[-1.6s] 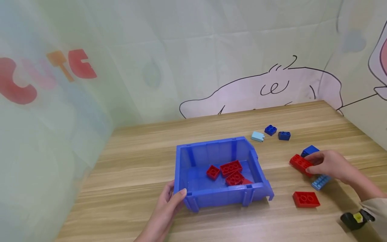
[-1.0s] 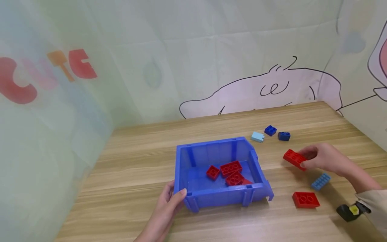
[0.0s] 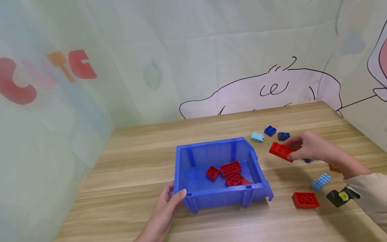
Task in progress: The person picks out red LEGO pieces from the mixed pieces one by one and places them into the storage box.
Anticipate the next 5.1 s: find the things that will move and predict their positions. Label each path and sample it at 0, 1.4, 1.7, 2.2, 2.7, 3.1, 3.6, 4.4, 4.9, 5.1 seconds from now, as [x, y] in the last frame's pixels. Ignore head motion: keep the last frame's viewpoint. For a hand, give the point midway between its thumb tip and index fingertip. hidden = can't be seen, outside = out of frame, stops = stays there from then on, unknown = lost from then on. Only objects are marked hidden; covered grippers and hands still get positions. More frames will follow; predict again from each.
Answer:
long red LEGO brick: [282, 152] [264, 152] [259, 154] [251, 158] [245, 160] [240, 161] [231, 167] [221, 169] [219, 170] [215, 171]
right hand: [276, 151] [256, 151] [252, 154] [244, 159] [238, 160] [234, 162] [225, 167] [216, 170] [212, 170] [209, 170]

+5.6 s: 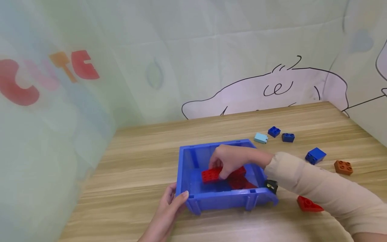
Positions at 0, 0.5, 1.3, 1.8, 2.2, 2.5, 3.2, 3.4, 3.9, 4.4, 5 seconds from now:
long red LEGO brick: [213, 175] [205, 183] [202, 189] [204, 190] stops
right hand: [206, 174] [199, 181] [198, 186] [199, 189] [199, 189] [198, 188] [197, 178] [199, 177] [203, 172] [211, 165] [233, 161]

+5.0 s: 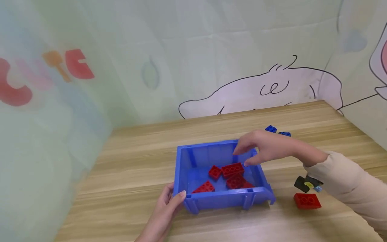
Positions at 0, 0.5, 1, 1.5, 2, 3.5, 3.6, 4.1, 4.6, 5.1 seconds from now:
shorter red LEGO brick: [307, 201] [307, 201] [307, 201] [307, 201] [307, 201] [309, 200] [309, 200] [306, 193] [298, 179] [292, 170]
right hand: [231, 160] [249, 163] [269, 175] [283, 186] [293, 196] [297, 199] [296, 199] [294, 191] [287, 178] [280, 170]

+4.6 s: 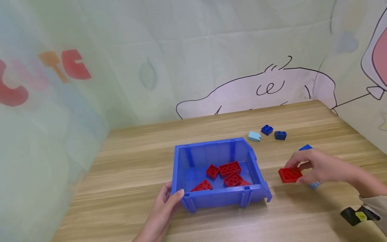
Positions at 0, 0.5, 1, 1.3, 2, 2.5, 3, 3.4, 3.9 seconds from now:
shorter red LEGO brick: [290, 175] [284, 166] [274, 163] [269, 161] [251, 162] [241, 161] [234, 160] [229, 160] [224, 162]
right hand: [282, 176] [275, 168] [265, 164] [260, 162] [243, 164] [234, 163] [226, 162] [221, 161] [215, 163]

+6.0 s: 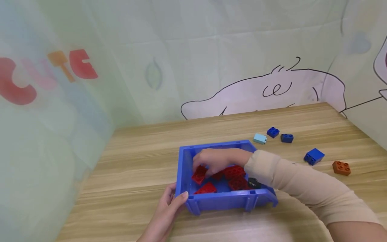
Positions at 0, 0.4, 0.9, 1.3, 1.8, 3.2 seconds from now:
right hand: [192, 175] [190, 177] [191, 178] [190, 178] [191, 178] [249, 170]

